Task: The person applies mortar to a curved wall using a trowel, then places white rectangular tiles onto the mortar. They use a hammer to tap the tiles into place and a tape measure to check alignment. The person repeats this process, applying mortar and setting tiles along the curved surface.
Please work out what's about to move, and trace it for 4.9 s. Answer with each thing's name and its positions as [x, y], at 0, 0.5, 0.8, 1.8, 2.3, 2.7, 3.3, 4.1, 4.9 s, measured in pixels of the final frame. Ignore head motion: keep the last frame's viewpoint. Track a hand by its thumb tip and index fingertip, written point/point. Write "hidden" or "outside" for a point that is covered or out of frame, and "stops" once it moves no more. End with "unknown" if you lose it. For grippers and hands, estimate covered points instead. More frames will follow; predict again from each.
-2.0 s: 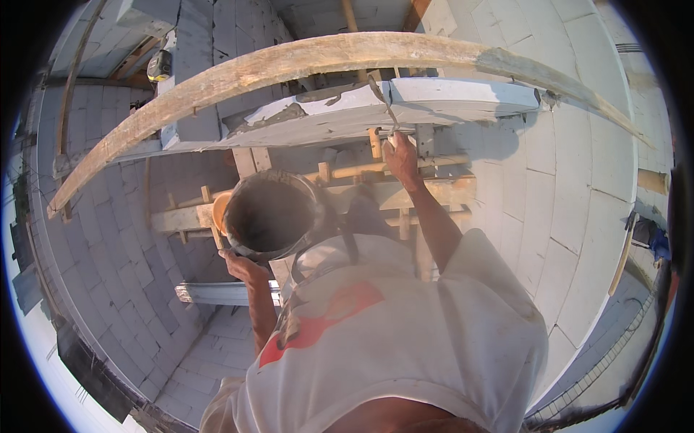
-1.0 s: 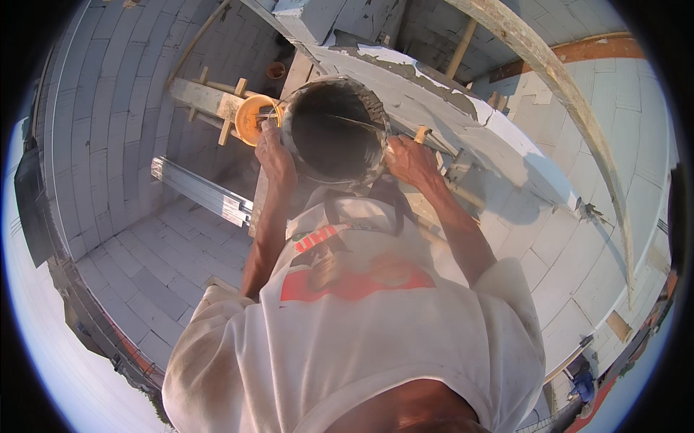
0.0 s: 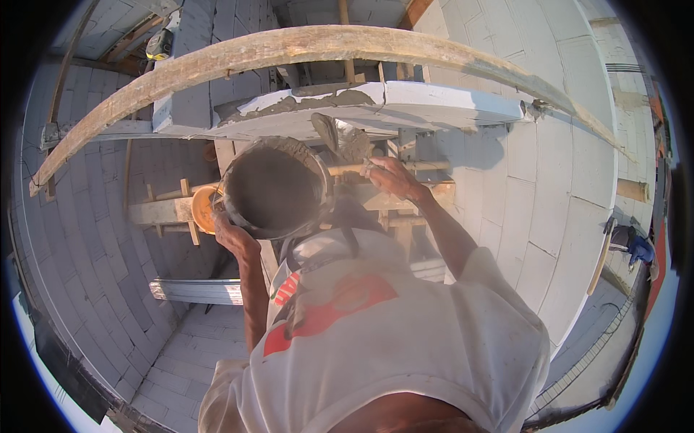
gray mortar bucket: [276, 188] [283, 190] [285, 186] [297, 179] [280, 189] [267, 200] [270, 199] [263, 196] [272, 231]
wooden-handled trowel: [349, 145] [414, 96] [424, 88] [313, 204] [391, 138] [419, 115] [375, 133] [445, 130] [379, 152]
left hand: [217, 214]/[233, 205] [222, 214]/[241, 208] [224, 208]/[243, 205] [231, 187]/[250, 193] [220, 216]/[237, 210] [227, 237]/[215, 229] [215, 235]/[227, 225] [216, 234]/[231, 221] [243, 232]/[258, 222]
right hand: [368, 177]/[369, 173] [426, 120]/[428, 114] [432, 121]/[437, 114] [340, 208]/[344, 198] [400, 165]/[400, 167] [411, 146]/[420, 139] [385, 163]/[392, 149] [427, 164]/[437, 150] [383, 151]/[372, 139]

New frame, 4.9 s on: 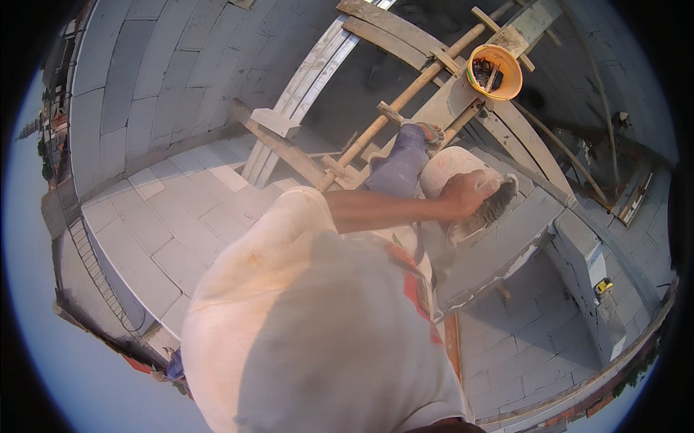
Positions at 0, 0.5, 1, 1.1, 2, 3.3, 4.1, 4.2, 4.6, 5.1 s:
gray mortar bucket: [466, 193] [489, 191] [493, 189] [493, 188] [474, 140] [458, 109] stops
wooden-handled trowel: [412, 260] [431, 226] [397, 250] [397, 251] [416, 227] [448, 121] stops
left hand: [496, 185]/[482, 183] [475, 144]/[468, 150] [476, 119]/[466, 122] [478, 118]/[468, 122] [459, 109]/[452, 115] [424, 85]/[418, 91] [386, 156]/[382, 152] [392, 152]/[390, 142] [381, 121]/[388, 117] [412, 131]/[411, 128]
right hand: [416, 277]/[428, 270] [397, 266]/[407, 263] [378, 259]/[382, 258] [381, 259]/[386, 258] [400, 236]/[398, 240] [443, 128]/[444, 130] [406, 232]/[414, 229] [415, 235]/[422, 233] [406, 256]/[411, 256] [376, 257]/[379, 257]

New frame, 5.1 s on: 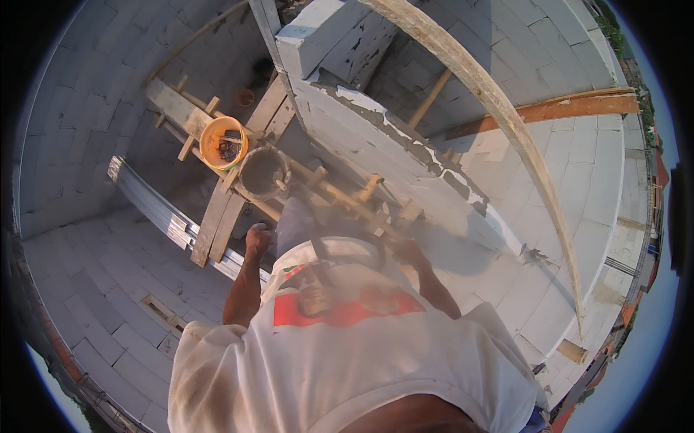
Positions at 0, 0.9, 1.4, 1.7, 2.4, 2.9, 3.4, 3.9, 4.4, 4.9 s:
wooden-handled trowel: [279, 181] [279, 181] [275, 176] [278, 161] [274, 181] [272, 186] [320, 137] [308, 86] [292, 80] [280, 180]
left hand: [271, 230]/[270, 229] [271, 225]/[277, 229] [261, 203]/[259, 201] [263, 197]/[260, 194] [259, 199]/[258, 195] [263, 215]/[260, 217] [287, 250]/[289, 249] [262, 248]/[263, 249] [265, 254]/[264, 253] [304, 238]/[293, 248]
right hand: [391, 249]/[396, 243] [288, 196]/[296, 183] [276, 184]/[284, 181] [282, 168]/[285, 166] [282, 184]/[284, 179] [277, 190]/[284, 185] [310, 164]/[308, 159] [278, 103]/[286, 102] [237, 108]/[269, 94] [270, 189]/[273, 190]

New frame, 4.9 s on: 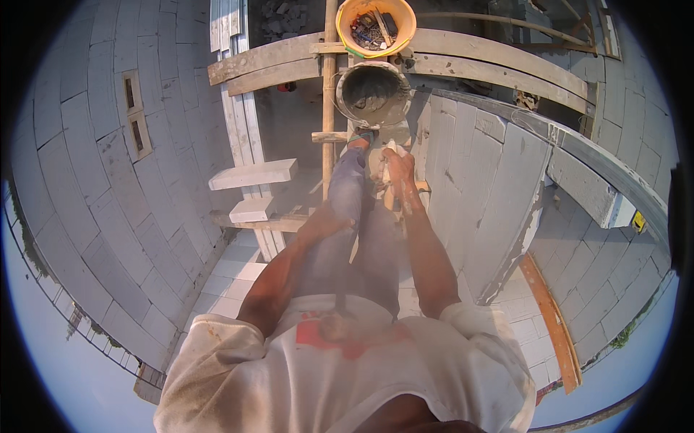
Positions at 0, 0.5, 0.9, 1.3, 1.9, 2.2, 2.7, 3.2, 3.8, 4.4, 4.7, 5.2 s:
wooden-handled trowel: [393, 139] [374, 107] stops
long white rectangular block: hidden hidden hidden hidden [296, 119] [296, 119] [296, 119] [286, 123] [276, 138] [282, 136] [277, 157] [293, 269]
left hand: [354, 221]/[328, 201] [354, 209]/[334, 192] [320, 212]/[313, 207] [302, 184]/[296, 194] [283, 165]/[280, 186] [281, 162]/[282, 175] [275, 151]/[256, 149] [260, 135]/[264, 114] [250, 163]/[252, 148] [251, 164]/[254, 149] [249, 189]/[244, 173] [253, 271]/[249, 242]
right hand: [383, 148]/[382, 149] [392, 167]/[394, 160] [439, 241]/[440, 238] [419, 242]/[419, 240] [416, 211]/[417, 211] [411, 204]/[413, 205] [416, 191]/[416, 188] [418, 188]/[419, 186] [416, 191]/[415, 188] [415, 197]/[416, 191] [422, 206]/[425, 202] [325, 225]/[297, 201]

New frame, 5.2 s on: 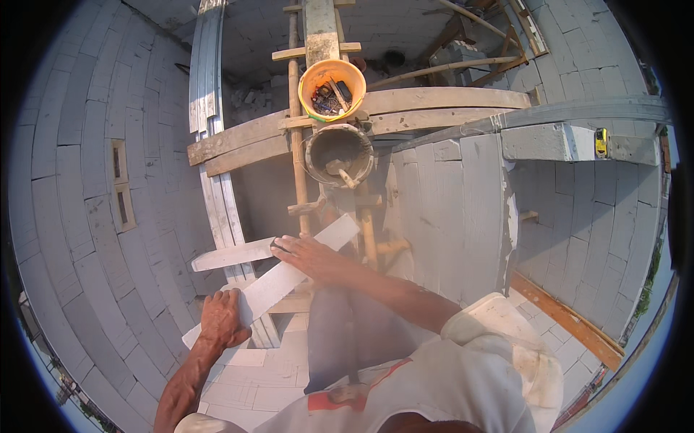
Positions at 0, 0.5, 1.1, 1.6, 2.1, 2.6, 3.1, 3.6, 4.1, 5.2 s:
long white rectangular block: [275, 281] [376, 328] [531, 264] [532, 240] [525, 238] [514, 257] stops
left hand: [241, 331]/[234, 300] [284, 307]/[326, 280] [546, 255]/[564, 266] [547, 234]/[561, 238] [544, 227]/[562, 233] [542, 210]/[558, 224] [540, 205]/[560, 222] [541, 152]/[580, 163] [326, 234]/[331, 224] [447, 271]/[453, 260]
right hand: [310, 274]/[278, 248] [384, 344]/[393, 309] [516, 348]/[550, 322] [528, 320]/[556, 293] [523, 314]/[551, 286] [507, 346]/[536, 325] [510, 350]/[529, 330] [500, 372]/[526, 373] [474, 300]/[469, 310] outside

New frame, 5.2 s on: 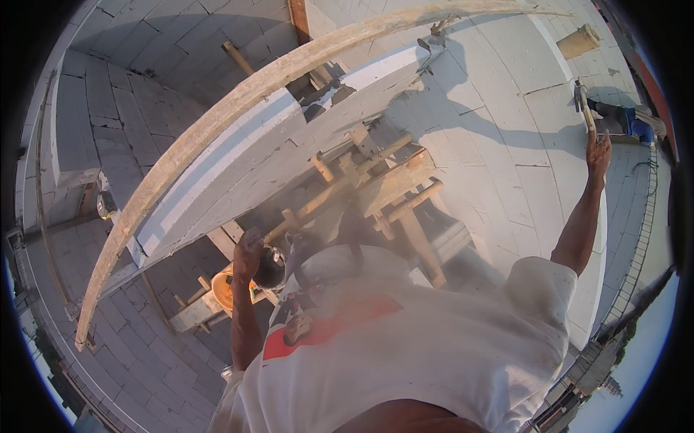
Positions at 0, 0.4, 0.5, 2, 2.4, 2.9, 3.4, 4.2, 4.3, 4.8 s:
claw hammer: [587, 113] [581, 107] [582, 107] [291, 164] [239, 216] [119, 295] [112, 300] [253, 178] [270, 166] [291, 148]
left hand: [257, 246]/[253, 234] [220, 190]/[202, 172] [223, 181]/[198, 160] [234, 165]/[211, 149] [168, 223]/[153, 217] [161, 256]/[149, 248] [161, 259]/[151, 253] [201, 214]/[174, 196] [203, 210]/[177, 191] [207, 207]/[181, 187]
right hand: [586, 125]/[595, 122] [594, 123]/[602, 123] [594, 126]/[595, 124] [335, 127]/[335, 124] [325, 152]/[332, 118] [192, 215]/[175, 202] [173, 228]/[158, 225] [328, 132]/[337, 116] [337, 126]/[345, 113] [327, 130]/[331, 111]

